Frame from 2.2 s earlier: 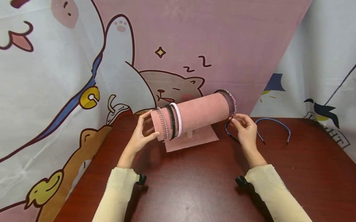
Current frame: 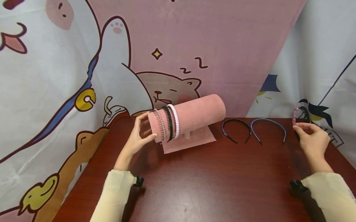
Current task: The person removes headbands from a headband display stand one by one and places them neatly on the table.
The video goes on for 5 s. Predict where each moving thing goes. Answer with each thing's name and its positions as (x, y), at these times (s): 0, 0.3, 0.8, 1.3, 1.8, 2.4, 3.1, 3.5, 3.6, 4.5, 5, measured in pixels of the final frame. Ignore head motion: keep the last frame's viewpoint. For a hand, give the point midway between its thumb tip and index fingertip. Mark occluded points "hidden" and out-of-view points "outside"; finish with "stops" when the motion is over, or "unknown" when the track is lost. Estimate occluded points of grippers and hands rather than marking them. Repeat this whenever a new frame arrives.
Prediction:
black headband with pink beads: (300, 118) (301, 119) (305, 125) (307, 129) (304, 128) stops
right hand: (301, 124) (303, 126) (303, 130) (296, 132) (294, 131) (295, 132) (299, 129) (296, 126) (295, 125) (289, 124) (283, 126)

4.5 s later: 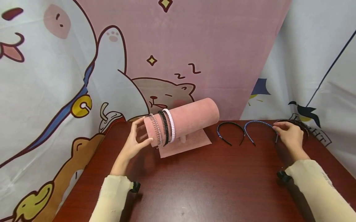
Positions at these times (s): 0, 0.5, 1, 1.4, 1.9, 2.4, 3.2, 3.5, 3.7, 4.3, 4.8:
right hand: (280, 125) (274, 127) (264, 127) (252, 127) (231, 128) (209, 132) (179, 142) (177, 142) (175, 142) (175, 141) (177, 140)

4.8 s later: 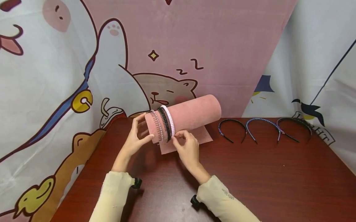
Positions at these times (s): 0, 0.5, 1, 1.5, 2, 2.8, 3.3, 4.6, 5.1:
pale pink headband: (170, 120) (174, 122) (178, 121) (181, 120) (191, 117) (212, 110) (230, 108) (266, 114) (279, 118)
right hand: (178, 137) (180, 139) (185, 136) (190, 133) (202, 127) (221, 119) (237, 116) (275, 123) (285, 125)

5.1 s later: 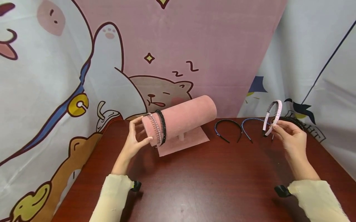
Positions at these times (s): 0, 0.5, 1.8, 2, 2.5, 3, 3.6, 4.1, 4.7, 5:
pale pink headband: (273, 117) (289, 124) (301, 138) (302, 143) (306, 149) (311, 153) stops
right hand: (278, 124) (290, 129) (300, 142) (299, 145) (299, 152) (300, 154) (303, 152) (305, 152) (304, 149) (301, 148)

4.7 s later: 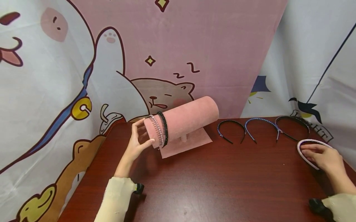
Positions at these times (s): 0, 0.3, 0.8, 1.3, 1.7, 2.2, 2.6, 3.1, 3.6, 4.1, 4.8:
right hand: (310, 149) (307, 149) (298, 148) (289, 147) (278, 146) (266, 146) (253, 145) (237, 144) (222, 143) (208, 142) (188, 142)

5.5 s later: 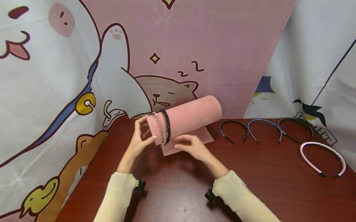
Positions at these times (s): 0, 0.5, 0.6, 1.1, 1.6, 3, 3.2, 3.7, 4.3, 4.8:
black toothed headband: (167, 126) (167, 126) (167, 126) (168, 126) (167, 124) (174, 123) (175, 123) (178, 122) (181, 121) (183, 120)
right hand: (178, 144) (173, 144) (173, 143) (172, 142) (173, 142) (180, 138) (182, 137) (185, 136) (189, 135) (191, 134)

